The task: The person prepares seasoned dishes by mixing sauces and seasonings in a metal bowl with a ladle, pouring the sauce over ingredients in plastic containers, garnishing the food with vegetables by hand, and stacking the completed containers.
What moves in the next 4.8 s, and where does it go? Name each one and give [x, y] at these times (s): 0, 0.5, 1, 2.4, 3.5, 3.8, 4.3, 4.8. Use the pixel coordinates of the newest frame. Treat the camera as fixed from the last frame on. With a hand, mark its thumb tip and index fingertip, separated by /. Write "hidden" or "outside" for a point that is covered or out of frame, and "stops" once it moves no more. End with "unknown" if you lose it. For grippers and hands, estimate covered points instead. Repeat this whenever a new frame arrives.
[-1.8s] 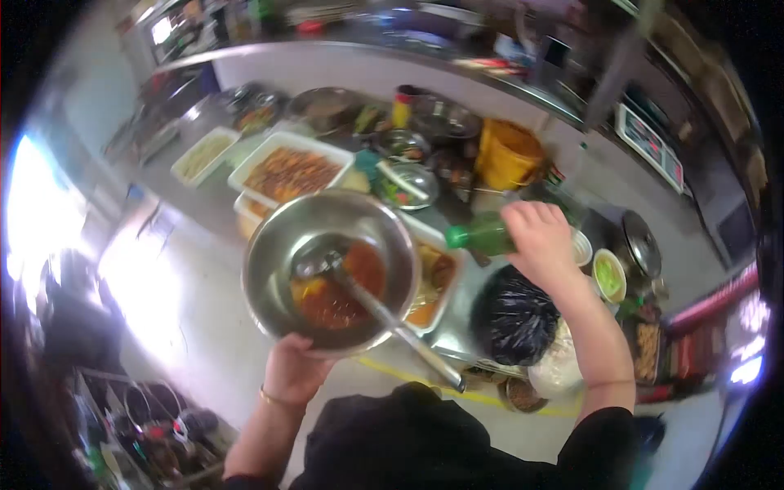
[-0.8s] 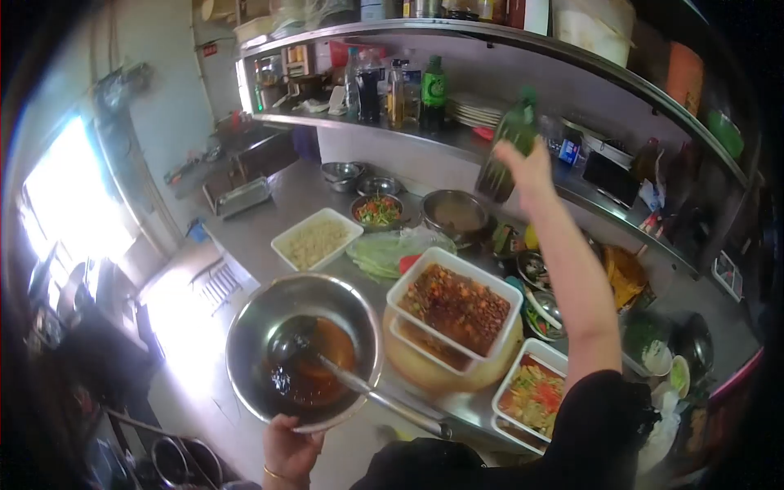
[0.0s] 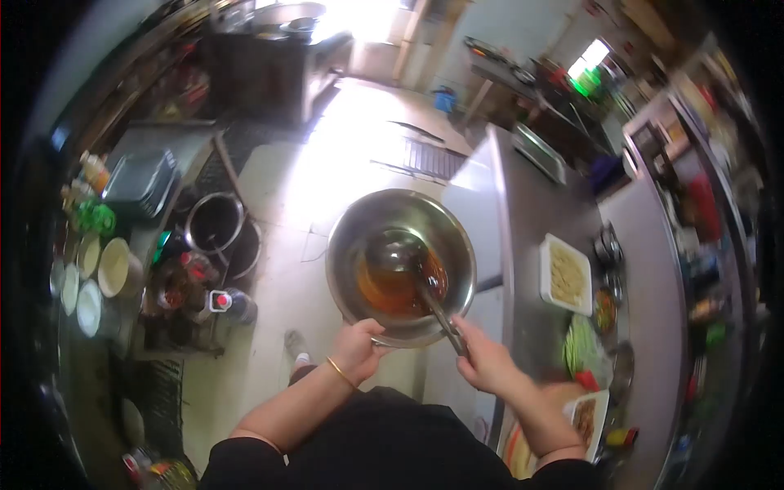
large metal mixing bowl: [401, 267] [249, 257] [222, 286] [204, 280] [147, 479] [101, 446] [60, 358] [58, 324]
long metal ladle: [426, 294] [257, 208] [234, 216] [221, 255] [130, 451] [92, 413] [49, 330] [54, 276]
left hand: [379, 329]/[382, 312] [241, 298]/[238, 291] [224, 312]/[224, 312] [220, 312]/[223, 310] [176, 478]/[174, 475] [127, 467]/[122, 456] [72, 394]/[72, 385] [59, 358]/[64, 351]
right hand: [459, 360]/[458, 320] [280, 235]/[275, 233] [241, 225]/[245, 221] [254, 233]/[238, 236] [130, 413]/[123, 425] [105, 390]/[94, 392] [54, 334]/[56, 338] [53, 289]/[58, 283]

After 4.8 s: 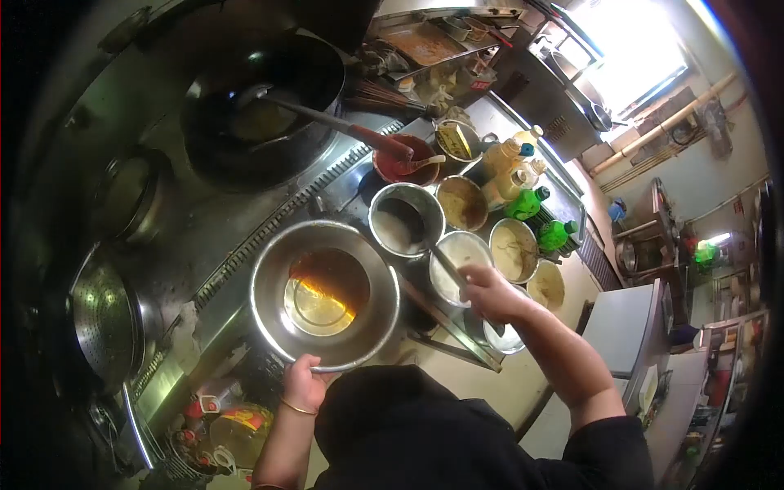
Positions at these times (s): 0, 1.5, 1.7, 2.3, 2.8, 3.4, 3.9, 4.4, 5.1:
large metal mixing bowl: [325, 295] [363, 345] [453, 390] [596, 444] outside outside outside outside outside
long metal ladle: [440, 257] [423, 385] [488, 435] [589, 479] outside outside outside hidden hidden
left hand: [314, 358]/[317, 341] [348, 420]/[346, 396] [421, 452]/[425, 434] [578, 456]/[576, 453] outside outside outside stops
right hand: [464, 292]/[456, 277] [451, 429]/[440, 402] [506, 471]/[503, 452] outside outside outside outside outside outside

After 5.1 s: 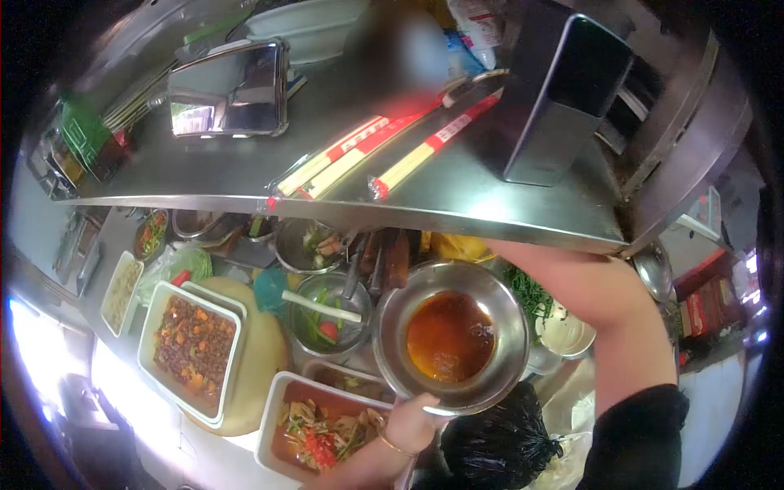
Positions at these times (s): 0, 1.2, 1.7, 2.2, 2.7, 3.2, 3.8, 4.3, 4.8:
large metal mixing bowl: [451, 337] [479, 325] [475, 330] [473, 337] [485, 342] [480, 349] [457, 351] [458, 355] [456, 346]
long metal ladle: hidden hidden hidden hidden [492, 246] [503, 238] [507, 254] [522, 249] [546, 313]
left hand: [443, 398]/[441, 387] [460, 377]/[467, 358] [458, 384]/[464, 364] [455, 390]/[459, 372] [462, 391]/[467, 372] [460, 401]/[468, 381] [443, 403]/[442, 371] [439, 409]/[444, 387] [433, 398]/[440, 382]
right hand: [481, 237]/[485, 234] [501, 241]/[506, 239] [504, 244]/[510, 242] [499, 242]/[506, 240] [512, 255]/[519, 257] [517, 246]/[526, 249] [513, 264]/[518, 263] [555, 259]/[537, 253] [585, 360]/[572, 329]

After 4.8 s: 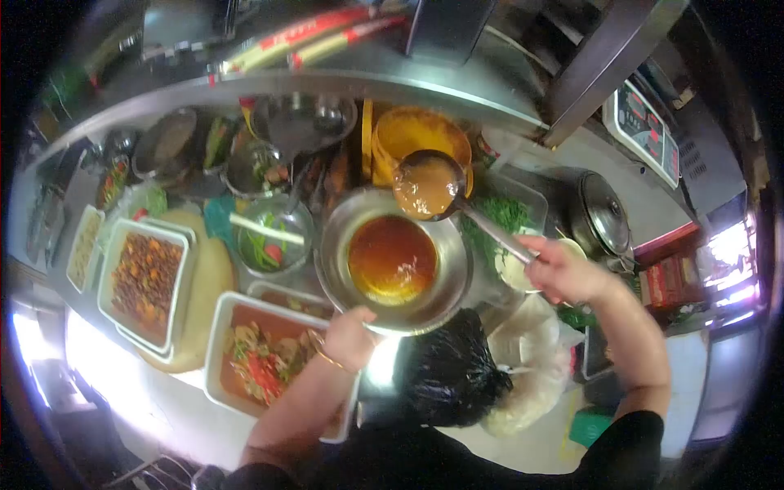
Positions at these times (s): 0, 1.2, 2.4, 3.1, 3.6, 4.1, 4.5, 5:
large metal mixing bowl: [393, 260] [383, 257] [391, 260] [389, 262] [386, 262] [382, 262] [377, 260] [377, 257]
long metal ladle: [480, 220] [468, 282] [422, 166] [459, 170] [481, 178] [468, 259] [474, 267] [475, 255]
left hand: [370, 314]/[378, 299] [364, 309]/[370, 285] [368, 312]/[375, 292] [365, 315]/[372, 292] [362, 312]/[370, 296] [360, 315]/[368, 295] [355, 315]/[360, 291] [355, 312]/[360, 287]
right hand: [525, 272]/[510, 240] [503, 342]/[499, 322] [452, 179]/[450, 172] [497, 178]/[495, 185] [543, 205]/[529, 184] [545, 312]/[525, 287] [546, 314]/[531, 289] [544, 307]/[533, 280]

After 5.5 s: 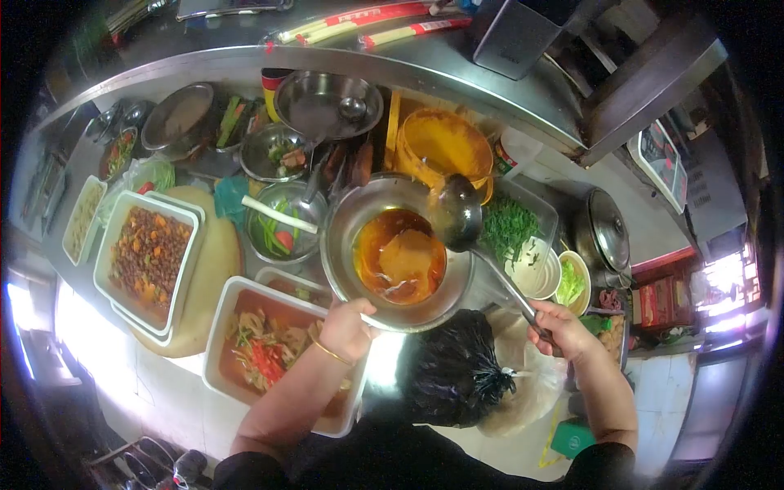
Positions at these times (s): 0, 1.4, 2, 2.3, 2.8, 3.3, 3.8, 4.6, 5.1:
large metal mixing bowl: [397, 252] [400, 263] [397, 268] [400, 272] [322, 332] [119, 420] [83, 402] [43, 287] [48, 237]
long metal ladle: [491, 265] [455, 177] [486, 182] [509, 199] [414, 330] [171, 441] [86, 411] [45, 291] [43, 236]
left hand: [371, 306]/[374, 280] [371, 314]/[380, 292] [368, 325]/[374, 299] [372, 325]/[381, 299] [306, 399]/[318, 369] [143, 465]/[136, 439] [102, 440]/[103, 424] [46, 316]/[50, 306] [44, 265]/[49, 258]
right hand: [538, 311]/[523, 301] [480, 186]/[483, 183] [526, 200]/[516, 194] [566, 236]/[551, 216] [508, 375]/[485, 364] [220, 473]/[196, 458] [103, 422]/[96, 416] [48, 289]/[47, 287] [44, 251]/[44, 244]

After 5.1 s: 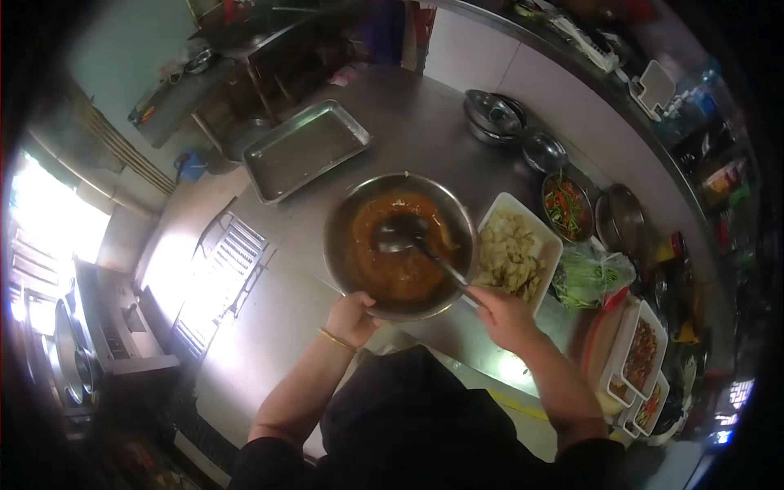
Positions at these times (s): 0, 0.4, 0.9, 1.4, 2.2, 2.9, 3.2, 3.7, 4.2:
large metal mixing bowl: [401, 246] [405, 220] [400, 203] [401, 199] stops
long metal ladle: [436, 258] [425, 248] [431, 242] [416, 232] [430, 225] [426, 233] [432, 243] [412, 237] [432, 250]
left hand: [370, 299]/[381, 285] [373, 264]/[382, 252] [355, 227]/[365, 220] [342, 213]/[349, 207] [344, 216]/[349, 208] [345, 215]/[352, 208] stops
right hand: [482, 308]/[470, 289] [467, 293]/[459, 276] [447, 291]/[448, 274] [417, 276]/[423, 263] [421, 273]/[426, 257] [418, 277]/[423, 263] [419, 290]/[425, 276] [410, 275]/[417, 262] [419, 292]/[426, 278]

